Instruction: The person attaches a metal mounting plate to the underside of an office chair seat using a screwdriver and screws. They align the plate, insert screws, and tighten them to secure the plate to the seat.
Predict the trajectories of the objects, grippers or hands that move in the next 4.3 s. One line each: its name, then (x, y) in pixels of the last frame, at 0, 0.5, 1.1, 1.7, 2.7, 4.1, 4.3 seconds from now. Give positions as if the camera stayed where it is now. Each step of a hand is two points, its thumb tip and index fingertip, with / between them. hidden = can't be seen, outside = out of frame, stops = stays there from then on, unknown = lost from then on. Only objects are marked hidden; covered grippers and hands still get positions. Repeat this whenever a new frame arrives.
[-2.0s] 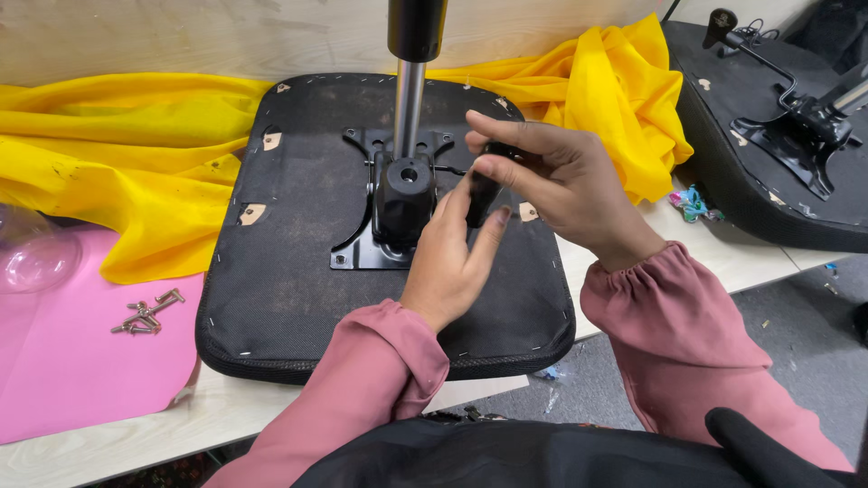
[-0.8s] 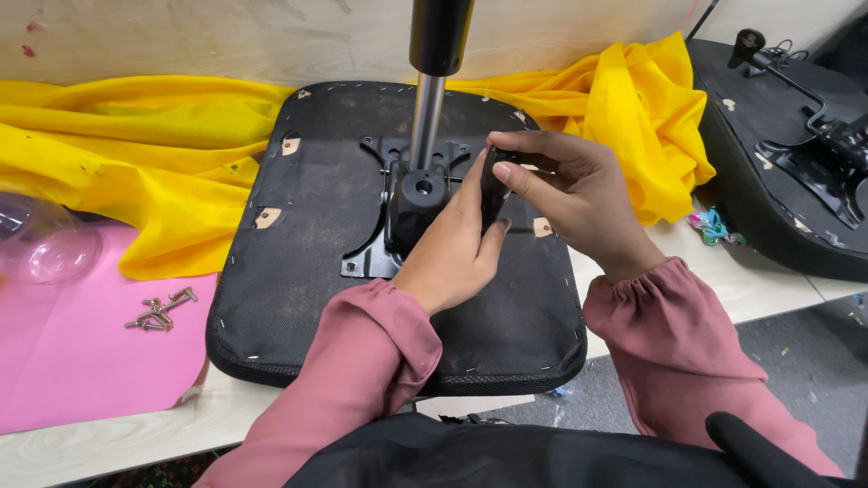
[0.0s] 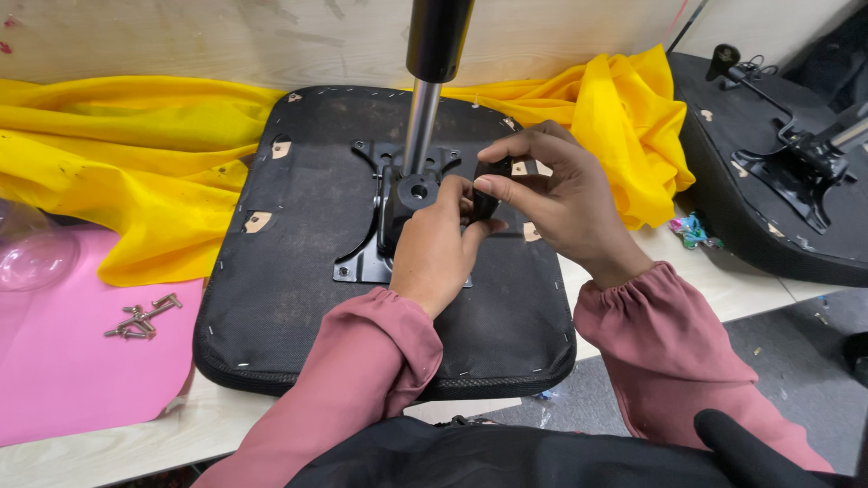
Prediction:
black-handled screwdriver: (486, 198) (475, 196) (485, 205) (482, 203) (500, 202) (503, 220) (505, 223)
left hand: (494, 221)/(470, 203) (480, 221)/(484, 191) (507, 221)/(499, 192) (488, 224)/(489, 185) (518, 216)/(496, 205) (447, 265)/(463, 246) (460, 278)/(462, 269)
right hand: (484, 185)/(484, 158) (479, 191)/(461, 159) (487, 188)/(481, 145) (482, 183)/(476, 149) (506, 173)/(498, 136) (525, 167)/(498, 139) (500, 177)/(501, 141)

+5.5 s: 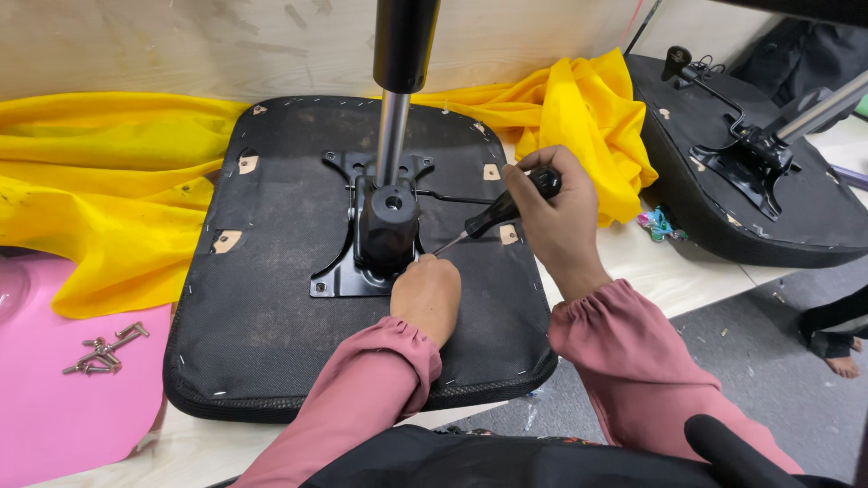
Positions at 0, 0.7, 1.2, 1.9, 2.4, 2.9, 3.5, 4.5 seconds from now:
black-handled screwdriver: (491, 217) (505, 227) (510, 230) (522, 175) (499, 174) (422, 189) (394, 204) (471, 233)
left hand: (437, 289)/(435, 286) (446, 278)/(433, 276) (449, 286)/(439, 291) (458, 255)/(446, 266) (419, 136)/(404, 149) (287, 166)/(279, 191) (123, 276)/(142, 301) (154, 307)/(149, 334)
right hand: (506, 170)/(520, 174) (526, 187)/(535, 198) (532, 191)/(541, 203) (553, 164)/(566, 167) (574, 178)/(564, 181) (479, 162)/(481, 175) (447, 174)/(451, 185) (520, 231)/(512, 241)

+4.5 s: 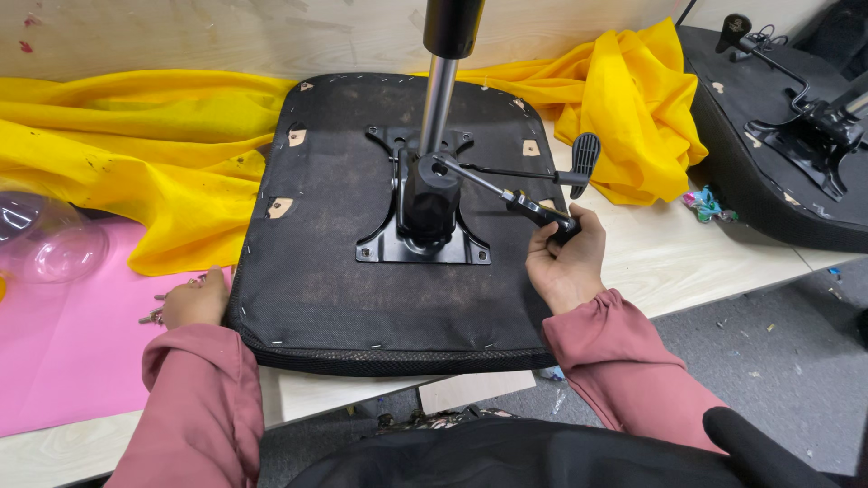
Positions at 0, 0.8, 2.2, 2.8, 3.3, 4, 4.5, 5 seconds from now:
black-handled screwdriver: (522, 205) (502, 244) (524, 248) (521, 244) (522, 245) (572, 264) (538, 241) (534, 229)
left hand: (215, 272)/(210, 297) (317, 211)/(277, 191) (413, 264)/(383, 231) (412, 262)/(382, 230) (411, 260)/(383, 231) (410, 257)/(382, 230) (417, 258)/(382, 227) (371, 173)/(376, 172)
right hand: (574, 203)/(565, 212) (555, 212)/(552, 220) (480, 269)/(481, 227) (499, 269)/(496, 242) (499, 268)/(497, 238) (459, 248)/(498, 211) (424, 201)/(462, 152) (427, 208)/(452, 145)

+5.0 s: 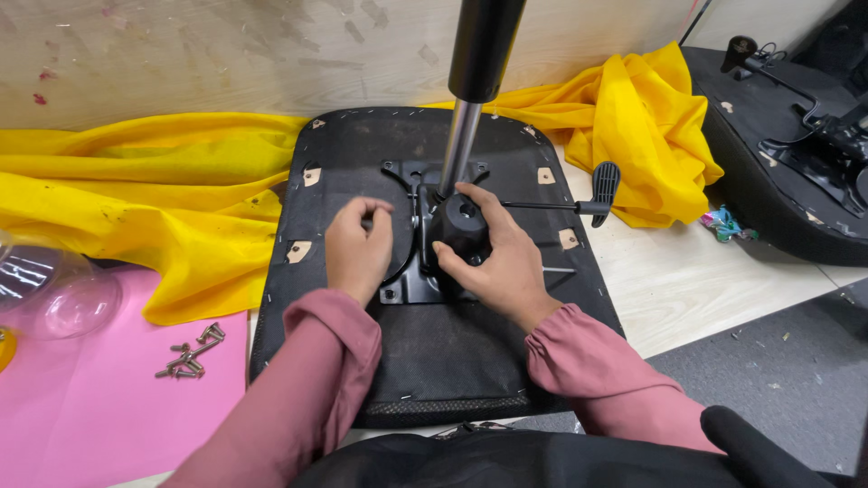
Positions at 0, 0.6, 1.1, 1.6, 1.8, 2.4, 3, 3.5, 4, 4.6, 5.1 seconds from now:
black-handled screwdriver: (548, 268) (562, 247) hidden hidden hidden hidden hidden hidden hidden hidden (488, 210)
black metal mounting plate with lever and chair column: (441, 230) (455, 228) (460, 227) (464, 231) (461, 233) (449, 236) (455, 223) stops
left hand: (383, 212)/(387, 210) (440, 88)/(475, 132) (438, 98)/(469, 141) (437, 102)/(464, 135) (437, 102)/(463, 133) (439, 112)/(444, 134) (456, 115)/(438, 129) (383, 191)/(383, 177) (417, 241)/(408, 229) (420, 241)/(408, 242) (421, 242)/(413, 247)
right hand: (439, 250)/(463, 187) (441, 265)/(453, 191) (459, 259)/(453, 189) (447, 243)/(483, 187) (452, 245)/(475, 188) (471, 242)/(463, 163) (506, 210)/(512, 151) (481, 146)/(502, 104) (449, 137)/(462, 105) (439, 109)/(456, 107) (422, 99)/(443, 88)

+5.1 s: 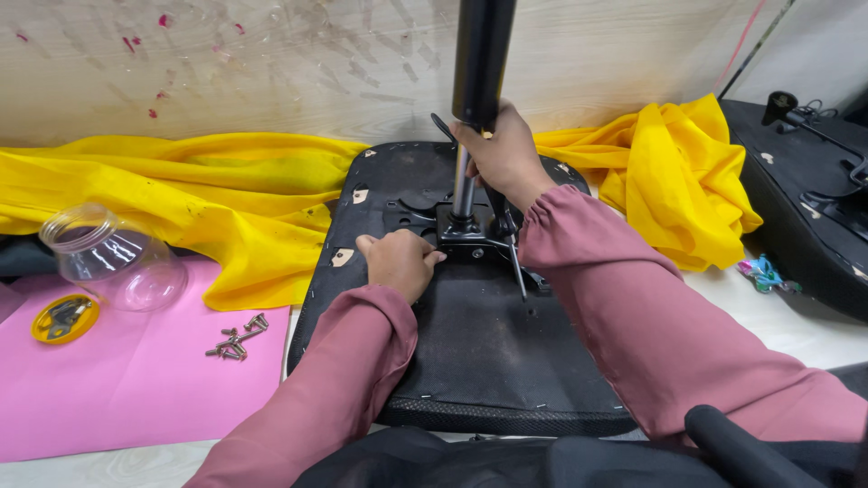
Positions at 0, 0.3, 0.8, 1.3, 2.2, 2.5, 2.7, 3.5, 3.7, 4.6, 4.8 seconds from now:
black-handled screwdriver: (506, 228) (511, 224) (503, 220) (513, 216) (525, 237) (527, 223) (521, 219) (501, 221) (501, 223) (499, 232) (503, 233)
black metal mounting plate with lever and chair column: (471, 240) (472, 242) (464, 239) (472, 234) (469, 237) (467, 238) (462, 238) (453, 249) stops
left hand: (442, 255)/(433, 260) (448, 263)/(437, 268) (458, 264)/(445, 271) (469, 266)/(454, 277) (434, 262)/(412, 232) (434, 287)/(410, 242) (430, 290)/(409, 245) (439, 301)/(402, 264) (437, 303)/(403, 267) (434, 306)/(400, 271) (432, 310)/(395, 274)
right hand: (452, 124)/(472, 116) (457, 134)/(487, 102) (452, 137)/(474, 88) (465, 134)/(483, 80) (468, 132)/(520, 87) (469, 134)/(519, 86) (466, 135)/(511, 84) (454, 139)/(493, 80) (452, 141)/(490, 80) (464, 175)/(502, 117) (474, 177)/(487, 140)

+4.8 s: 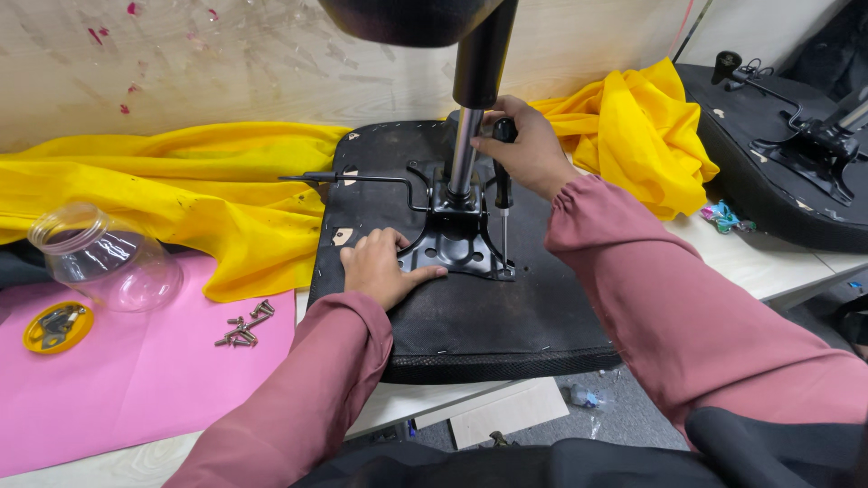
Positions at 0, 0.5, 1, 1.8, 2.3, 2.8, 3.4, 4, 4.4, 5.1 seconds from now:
black-handled screwdriver: (503, 194) (562, 200) (535, 235) (539, 239) (541, 238) (536, 195) (545, 187) (543, 188) (541, 156) (533, 160)
black metal mounting plate with lever and chair column: (456, 217) (461, 219) (471, 215) (470, 213) (472, 214) (484, 205) stops
left hand: (443, 275)/(402, 247) (450, 273)/(399, 253) (464, 271)/(409, 253) (470, 273)/(413, 259) (472, 274)/(417, 260) (475, 210)/(415, 200) (469, 257)/(437, 233) (471, 256)/(437, 243) stops
right hand: (471, 143)/(480, 106) (497, 180)/(502, 159) (525, 280)/(503, 226) (526, 275)/(504, 230) (530, 274)/(505, 229) (498, 201)/(511, 171) (482, 111)/(477, 117) (481, 108)/(481, 108) (501, 66)/(492, 45) (490, 69)/(496, 36)

